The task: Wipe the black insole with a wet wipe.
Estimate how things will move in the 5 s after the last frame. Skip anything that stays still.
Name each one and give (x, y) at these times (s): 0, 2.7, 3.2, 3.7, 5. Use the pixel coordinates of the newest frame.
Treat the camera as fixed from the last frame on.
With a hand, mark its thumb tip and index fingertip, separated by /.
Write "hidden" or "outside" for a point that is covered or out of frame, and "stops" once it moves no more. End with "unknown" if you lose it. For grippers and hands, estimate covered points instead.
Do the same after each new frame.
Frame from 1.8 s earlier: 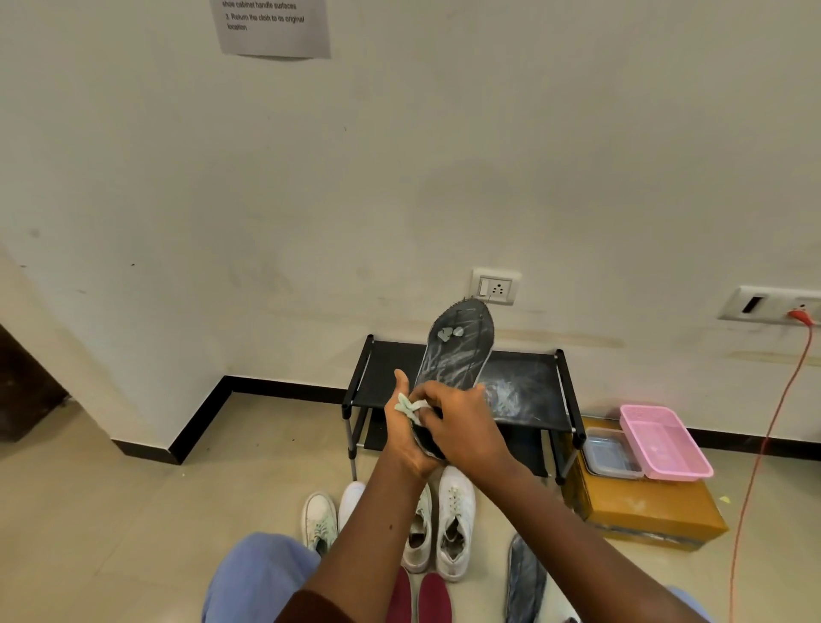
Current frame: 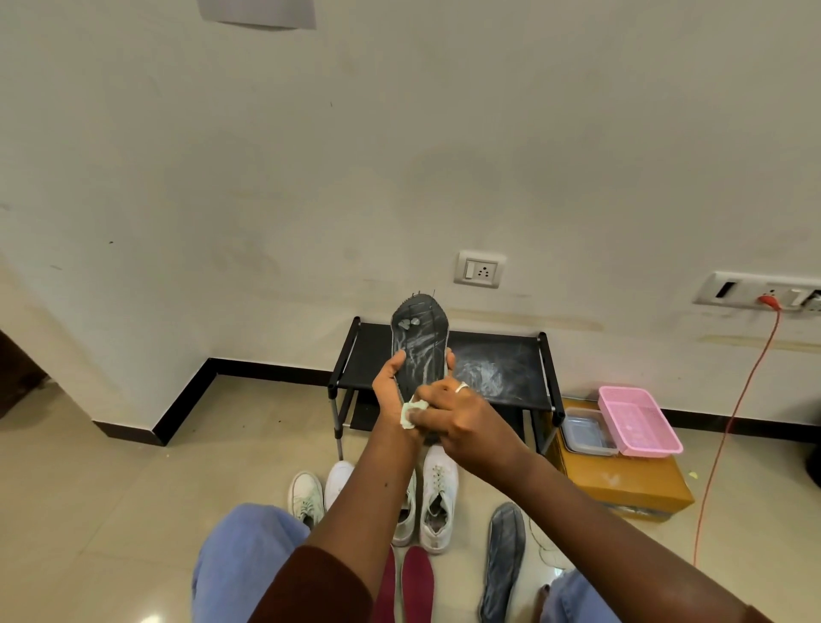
black insole: (421, 364) hidden hidden (384, 319) (416, 360)
crumpled white wet wipe: (412, 414) (412, 398) (432, 397) (431, 393) (442, 375)
right hand: (421, 425)/(414, 420) (428, 397)/(410, 385) (442, 393)/(436, 380) (442, 391)/(433, 377) (445, 369)/(444, 359)

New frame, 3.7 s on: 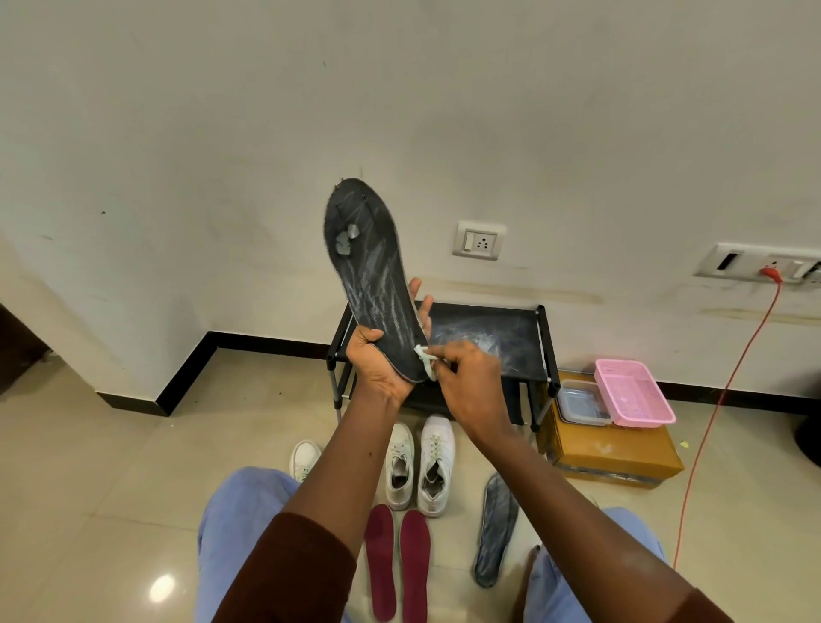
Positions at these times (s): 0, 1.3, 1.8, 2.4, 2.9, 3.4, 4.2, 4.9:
black insole: (378, 285) (411, 327) (412, 335) (418, 344) (430, 355) (429, 358) (428, 354) (420, 339)
crumpled white wet wipe: (426, 360) (437, 341) (388, 383) (396, 334) (400, 359) (408, 345) (423, 331) (413, 369)
left hand: (398, 324)/(411, 286) (398, 324)/(432, 322) (395, 318)/(436, 317) (401, 336)/(429, 329) (411, 343)/(435, 348) (410, 347)/(440, 346) (404, 327)/(447, 332) (391, 327)/(442, 332)
right hand: (437, 358)/(428, 344) (440, 335)/(439, 325) (403, 381)/(388, 372) (408, 325)/(394, 320) (403, 356)/(404, 334) (418, 343)/(414, 321) (430, 329)/(433, 317) (425, 365)/(425, 354)

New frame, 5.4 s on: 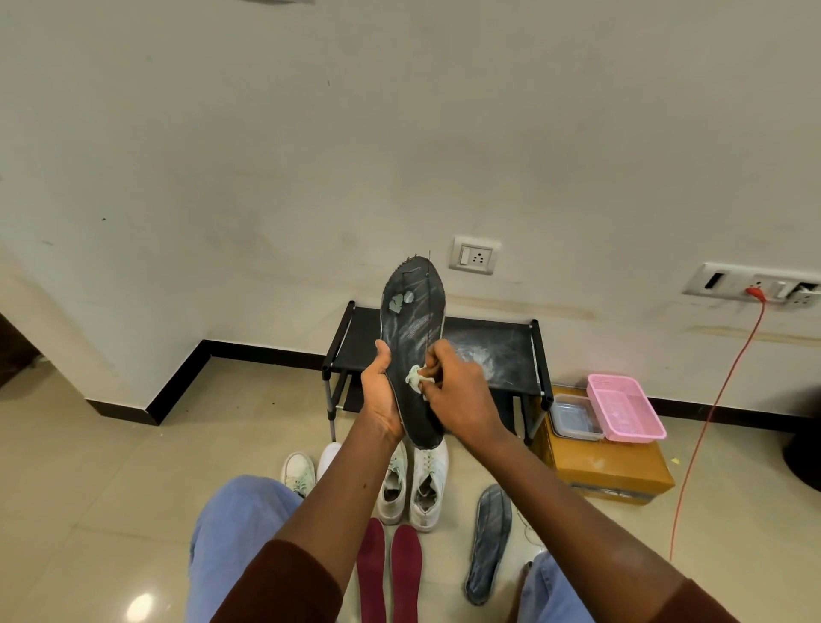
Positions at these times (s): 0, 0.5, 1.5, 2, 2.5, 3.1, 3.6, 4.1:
black insole: (413, 349) (418, 353) (415, 348) (416, 354) (418, 352) (406, 340) (400, 337) (389, 334)
crumpled white wet wipe: (416, 378) (410, 371) (411, 357) (411, 395) (407, 359) (406, 390) (412, 358) (414, 398)
left hand: (387, 340)/(435, 343) (388, 344)/(439, 351) (389, 342)/(442, 349) (388, 345)/(436, 357) (389, 339)/(442, 347) (406, 355)/(429, 350) (398, 364)/(430, 351) (389, 362)/(411, 334)
right hand: (430, 379)/(427, 367) (420, 364)/(409, 360) (425, 348)/(414, 345) (423, 389)/(407, 381) (418, 350)/(409, 346) (418, 393)/(408, 384) (425, 355)/(418, 345) (427, 388)/(419, 381)

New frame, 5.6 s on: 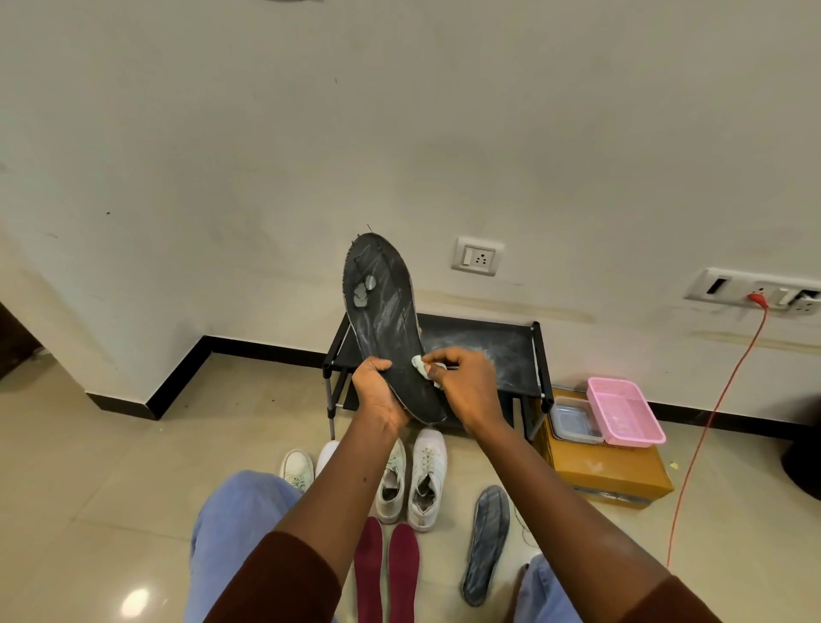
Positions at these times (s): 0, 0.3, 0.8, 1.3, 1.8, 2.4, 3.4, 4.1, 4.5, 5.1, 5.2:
black insole: (390, 330) (392, 331) (410, 344) (404, 386) (422, 413) (424, 417) (426, 420) (426, 420) (427, 415) (418, 405) (420, 401)
crumpled white wet wipe: (423, 367) (435, 406) (437, 392) (455, 431) (399, 393) (399, 414) (402, 405) (402, 388) (409, 383) (406, 387) (410, 400)
left hand: (396, 361)/(412, 345) (392, 360)/(406, 341) (409, 354)/(435, 344) (380, 328)/(432, 333) (377, 348)/(432, 357) (391, 361)/(433, 354) (385, 358)/(431, 360) (383, 345)/(435, 350) (411, 353)/(436, 354) (393, 349)/(418, 344) (394, 347)/(414, 343)
right hand: (428, 365)/(421, 359) (447, 409)/(430, 401) (426, 389)/(429, 387) (445, 412)/(445, 410) (409, 383)/(396, 380) (412, 403)/(396, 401) (409, 410)/(403, 393) (406, 398)/(403, 390) (411, 387)/(411, 377) (411, 401)/(410, 394) (414, 412)/(413, 407)

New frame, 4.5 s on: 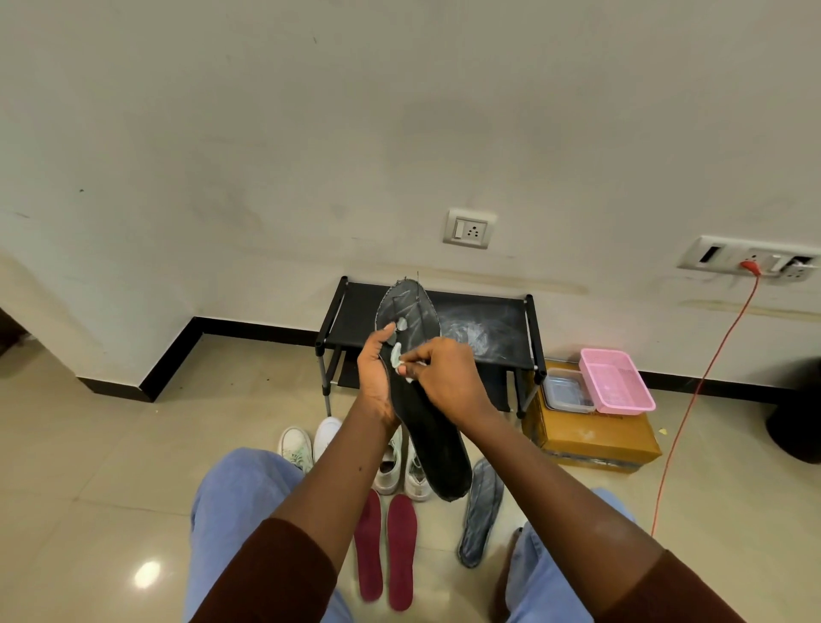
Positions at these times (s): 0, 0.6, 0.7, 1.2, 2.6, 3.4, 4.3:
black insole: (418, 389) (409, 380) (411, 376) (420, 381) (415, 363) stops
crumpled white wet wipe: (399, 358) (396, 362) (400, 375) (412, 321) (426, 376) (426, 386) (412, 356)
left hand: (400, 328)/(426, 328) (382, 325)/(407, 319) (383, 322)/(404, 318) (390, 329)/(421, 327) (404, 335)/(433, 321) (398, 346)/(427, 326) (389, 335)/(427, 317)
right hand: (402, 362)/(401, 352) (401, 377)/(401, 369) (405, 387)/(403, 382) (419, 331)/(415, 324) (428, 378)/(427, 379) (429, 391)/(433, 398) (425, 358)/(424, 364)

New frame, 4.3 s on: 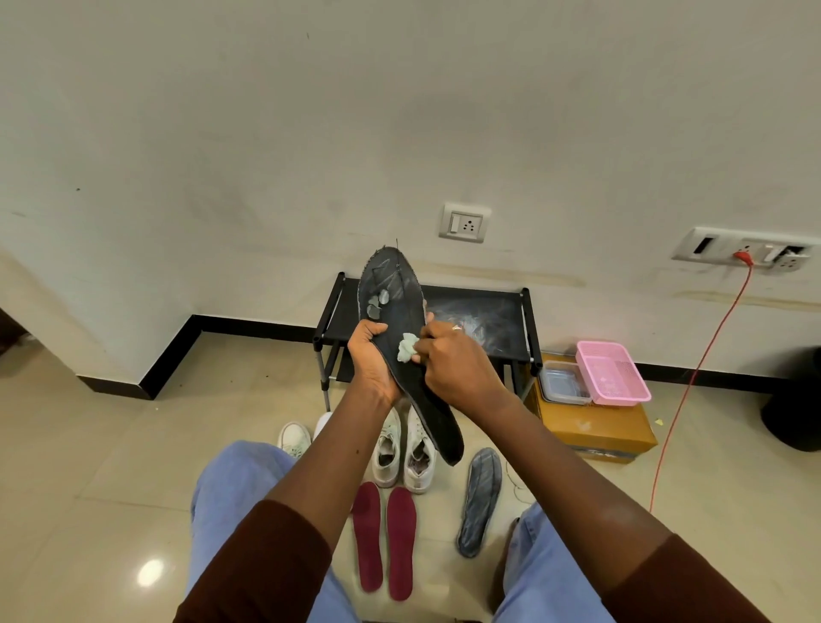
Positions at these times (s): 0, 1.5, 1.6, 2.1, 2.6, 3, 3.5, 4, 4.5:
black insole: (407, 355) (411, 356) (414, 357) (408, 363) (407, 363) (392, 346) (414, 359) (421, 341) (404, 332)
crumpled white wet wipe: (408, 347) (419, 321) (417, 315) (429, 374) (415, 325) (414, 362) (393, 338) (392, 326) (390, 364)
left hand: (385, 326)/(421, 308) (397, 340)/(418, 324) (395, 341)/(417, 328) (392, 348)/(411, 331) (388, 345)/(416, 329) (372, 331)/(399, 303) (363, 304)/(433, 316) (373, 314)/(432, 318) (366, 315)/(414, 318)
right hand: (420, 348)/(420, 354) (423, 319)/(421, 326) (423, 311)/(420, 314) (432, 369)/(433, 382) (422, 326)/(419, 329) (420, 366)/(413, 356) (398, 337)/(391, 330) (399, 324)/(391, 322) (395, 357)/(389, 356)

